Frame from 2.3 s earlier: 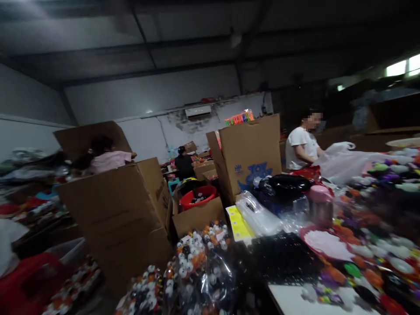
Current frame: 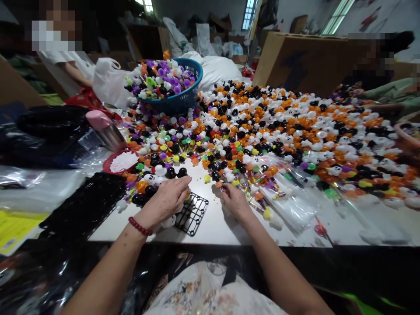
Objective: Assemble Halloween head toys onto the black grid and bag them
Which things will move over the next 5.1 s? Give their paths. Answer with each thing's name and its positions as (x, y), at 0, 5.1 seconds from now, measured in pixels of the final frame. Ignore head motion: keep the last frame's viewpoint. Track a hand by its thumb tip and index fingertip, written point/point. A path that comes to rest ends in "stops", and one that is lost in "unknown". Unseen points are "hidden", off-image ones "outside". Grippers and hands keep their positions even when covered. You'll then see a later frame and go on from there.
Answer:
black plastic grid rack: (178, 209) (170, 222)
left hand: (186, 189)/(193, 182) (179, 190)/(182, 184)
right hand: (223, 193)/(221, 187) (203, 203)/(202, 193)

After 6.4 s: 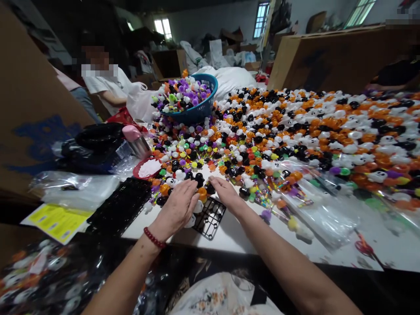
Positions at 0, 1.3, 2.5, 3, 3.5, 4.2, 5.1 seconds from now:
left hand: (198, 197)/(202, 184) (181, 197)/(188, 190) (180, 197)/(184, 192) (178, 195)/(179, 199) (191, 196)/(194, 184) (193, 196)/(198, 187) (198, 194)/(204, 175)
right hand: (211, 177)/(206, 185) (205, 184)/(205, 184) (198, 187)/(199, 188) (191, 184)/(190, 185) (196, 180)/(194, 179) (197, 180)/(196, 181) (200, 174)/(198, 178)

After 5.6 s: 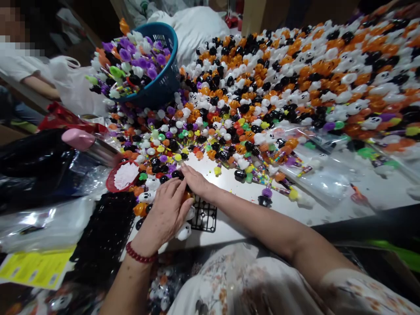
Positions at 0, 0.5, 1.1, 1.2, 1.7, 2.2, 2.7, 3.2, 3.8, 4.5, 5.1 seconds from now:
black plastic grid rack: (188, 214) (187, 213) (187, 213) (187, 213) (188, 214) (188, 214) (186, 219) (185, 213) (193, 203) (193, 203) (203, 207)
black head toy with purple collar: (264, 200) (264, 200) (264, 200) (264, 200) (264, 200) (265, 199) (221, 211) (196, 228) (204, 228) (218, 227) (218, 227)
white ghost toy with yellow collar: (303, 199) (303, 199) (303, 199) (303, 199) (303, 199) (303, 199) (303, 199) (303, 199) (303, 199) (283, 192) (247, 198)
left hand: (190, 200)/(189, 181) (190, 197)/(189, 181) (189, 196)/(191, 176) (189, 196)/(195, 180) (190, 195)/(189, 183) (193, 191)/(190, 183) (191, 193)/(190, 181) (190, 193)/(188, 182) (206, 247)/(217, 231) (229, 224)/(225, 207) (234, 232)/(233, 215)
right hand: (180, 162)/(176, 173) (181, 163)/(174, 174) (195, 194)/(192, 193) (194, 193)/(192, 192) (192, 193)/(190, 191) (281, 192)/(269, 186) (215, 220)/(216, 215) (201, 230)/(199, 228) (205, 220)/(199, 211) (279, 215)/(282, 216) (254, 215)/(249, 215)

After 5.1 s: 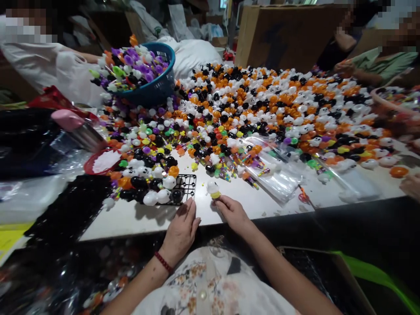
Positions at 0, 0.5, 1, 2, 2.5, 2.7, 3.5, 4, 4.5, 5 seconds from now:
white ghost toy with yellow collar: (213, 188) (188, 182) (180, 185) hidden hidden hidden hidden hidden hidden hidden
black head toy with green collar: hidden hidden (210, 168) (201, 179) (201, 177) (201, 177) (202, 173) (213, 165) (201, 164) (188, 162)
left hand: (198, 219)/(199, 203) (177, 204)/(184, 186) (178, 203)/(183, 187) (187, 195)/(186, 183) (185, 197)/(187, 183) (184, 196)/(187, 182) (190, 187)/(191, 172) (189, 188)/(186, 172) stops
right hand: (216, 202)/(212, 204) (183, 193)/(182, 191) (185, 197)/(179, 195) (209, 177)/(207, 176) (194, 181)/(195, 180) (189, 183)/(188, 181) unknown

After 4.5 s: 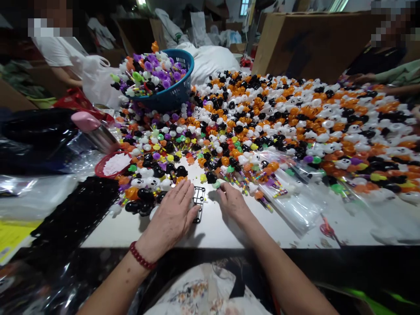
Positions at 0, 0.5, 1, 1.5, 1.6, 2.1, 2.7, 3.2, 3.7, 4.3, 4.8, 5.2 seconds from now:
black head toy with green collar: (213, 179) (198, 175) (192, 178) (191, 176) (191, 176) (191, 176) (191, 176) (191, 176) (191, 176) (191, 176) (191, 176) hidden
black head toy stick: hidden hidden hidden (212, 169) (218, 179) (199, 208) (195, 214) (195, 214) (195, 214) (195, 214) (195, 214) hidden
orange pumpkin toy stick: hidden hidden hidden hidden hidden hidden hidden (206, 174) (197, 192) (202, 195) stops
left hand: (198, 207)/(196, 187) (196, 206)/(196, 186) (196, 205)/(194, 185) (205, 245)/(210, 234) (195, 241)/(201, 229) (191, 232)/(197, 222) (192, 229)/(197, 220) (191, 230)/(195, 223) (192, 229)/(195, 223) (192, 230)/(196, 221) (200, 239)/(201, 221) (206, 208)/(201, 188)
right hand: (218, 191)/(217, 192) (195, 186)/(193, 183) (196, 189)/(192, 186) (223, 181)/(222, 178) (215, 194)/(214, 191) (201, 216)/(197, 214) (206, 189)/(203, 187) (212, 188)/(211, 187) (203, 207)/(199, 203) (203, 207)/(197, 201) (202, 209)/(195, 204) (201, 210)/(197, 205)

